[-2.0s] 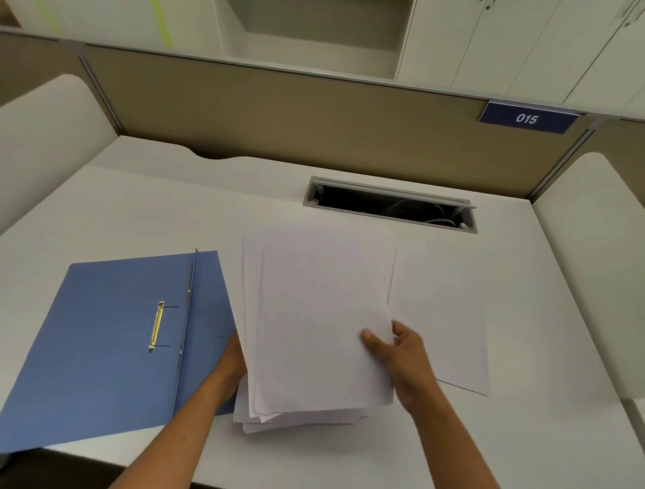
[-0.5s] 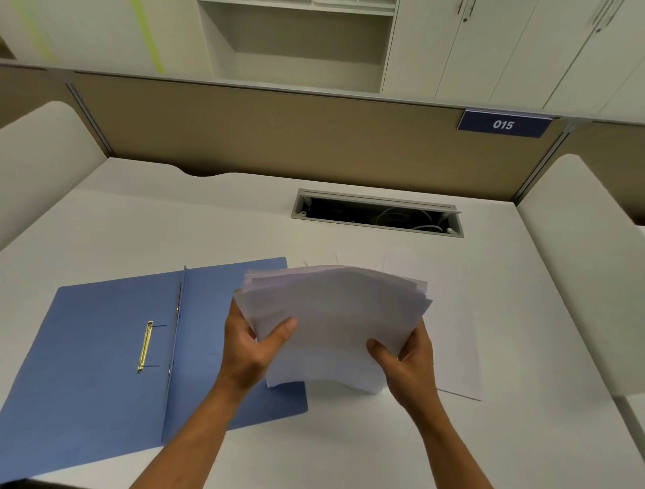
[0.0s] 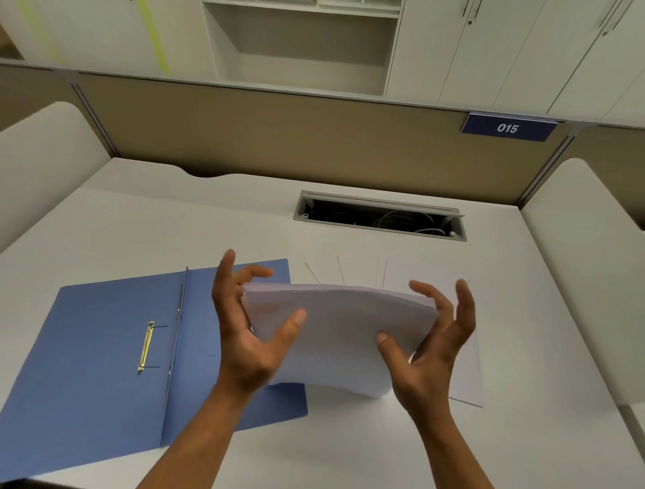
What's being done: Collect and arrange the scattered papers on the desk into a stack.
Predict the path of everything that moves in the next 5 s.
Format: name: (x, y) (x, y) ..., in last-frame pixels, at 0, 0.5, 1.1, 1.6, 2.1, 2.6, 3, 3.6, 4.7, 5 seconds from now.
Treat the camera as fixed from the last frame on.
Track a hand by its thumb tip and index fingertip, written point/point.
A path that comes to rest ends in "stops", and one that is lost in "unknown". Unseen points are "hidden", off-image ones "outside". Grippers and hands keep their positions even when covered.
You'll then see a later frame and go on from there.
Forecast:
thick stack of white paper: (333, 335) (334, 341) (337, 329) (338, 336) (339, 324) (281, 339) (274, 347) (274, 347) (269, 358) (291, 334)
few loose white sheets: (443, 328) (443, 328) (443, 328) (443, 328) (443, 328) (443, 328) (416, 330) (398, 328) hidden hidden
left hand: (298, 310)/(240, 250) (292, 306)/(279, 280) (294, 326)/(274, 300) (312, 359)/(287, 337) (305, 355)/(298, 345) (263, 351)/(255, 342) (257, 358)/(248, 351) (257, 359)/(249, 349) (253, 371)/(243, 349) (265, 359)/(251, 330)
right hand: (378, 332)/(450, 282) (382, 326)/(404, 285) (378, 338)/(389, 313) (368, 367)/(375, 352) (363, 370)/(369, 348) (374, 365)/(400, 344) (367, 363)/(402, 335) (409, 374)/(403, 346) (279, 407)/(293, 361) (336, 346)/(348, 311)

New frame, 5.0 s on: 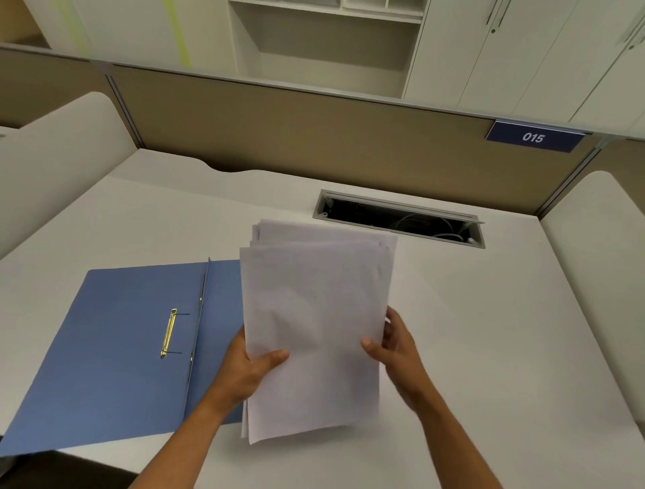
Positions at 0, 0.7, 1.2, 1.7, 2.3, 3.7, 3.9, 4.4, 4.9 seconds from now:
thick stack of white paper: (314, 328) (343, 325) (339, 324) (335, 317) (287, 352) (288, 354) (290, 348) (339, 284) (344, 317)
single white paper sheet: (413, 297) (413, 297) (413, 297) (398, 298) (384, 299) hidden hidden hidden hidden
left hand: (290, 350)/(276, 322) (314, 293)/(265, 245) (297, 321)/(271, 285) (297, 324)/(286, 306) (257, 341)/(247, 333) (266, 355)/(246, 335) (270, 354)/(253, 327) (298, 309)/(275, 286) (313, 294)/(275, 249)
right hand: (360, 342)/(370, 309) (379, 315)/(435, 270) (378, 335)/(407, 297) (375, 334)/(381, 309) (379, 351)/(398, 329) (264, 443)/(266, 400) (309, 371)/(325, 340) (371, 318)/(388, 292) (374, 309)/(430, 264)

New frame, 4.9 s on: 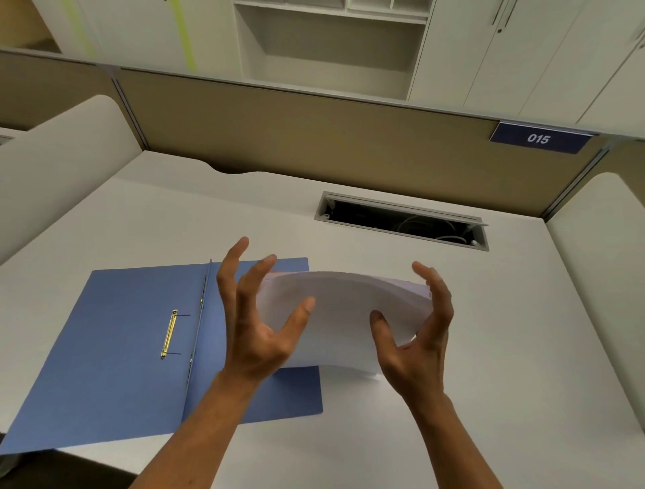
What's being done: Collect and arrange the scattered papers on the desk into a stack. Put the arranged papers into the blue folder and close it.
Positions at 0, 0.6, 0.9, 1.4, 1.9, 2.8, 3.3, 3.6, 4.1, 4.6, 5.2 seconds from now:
thick stack of white paper: (340, 321) (338, 319) (335, 319) (335, 318) (334, 311) (352, 342) (362, 354) (362, 354) (362, 354) (360, 354) (377, 353)
blue file folder: (193, 345) (193, 345) (193, 345) (193, 345) (193, 345) (218, 342) (297, 357) (301, 356) (301, 356) (303, 355) (320, 355)
left hand: (309, 298)/(270, 252) (281, 299)/(255, 266) (284, 321)/(253, 280) (292, 336)/(277, 312) (289, 356)/(285, 332) (218, 343)/(235, 327) (302, 354)/(314, 338) (314, 353)/(319, 330) (306, 347)/(312, 335) (234, 338)/(191, 332) (229, 333)/(188, 330)
right hand: (372, 313)/(427, 269) (385, 313)/(428, 271) (376, 337)/(396, 297) (370, 343)/(380, 319) (364, 356)/(371, 332) (384, 384)/(388, 358) (397, 390)/(399, 367) (397, 386)/(400, 363) (403, 382)/(415, 368) (410, 391)/(416, 385) (418, 385)/(437, 374)

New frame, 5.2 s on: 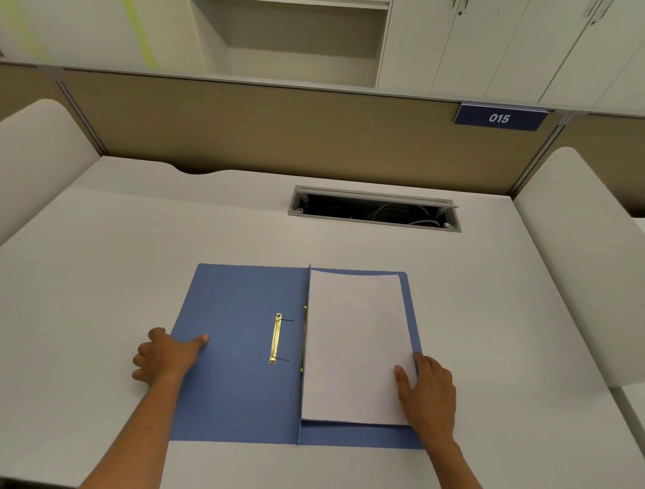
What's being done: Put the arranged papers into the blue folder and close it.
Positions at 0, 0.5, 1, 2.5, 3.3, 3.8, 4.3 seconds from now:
thick stack of white paper: (359, 343) (380, 342) (383, 341) hidden hidden hidden hidden
blue file folder: (301, 351) (317, 347) (327, 345) (373, 352) (289, 304) (227, 237) (240, 208)
left hand: (207, 339)/(163, 339) (207, 299)/(189, 292) (295, 269)/(293, 258) (337, 349)/(318, 340) (246, 310)/(235, 302) (192, 237)/(182, 234) (212, 218)/(205, 206)
right hand: (399, 369)/(417, 356) (425, 370)/(439, 358) (434, 375)/(439, 368) (431, 384)/(435, 365) (332, 318)/(333, 312) (262, 244)/(264, 241) (268, 214)/(280, 213)

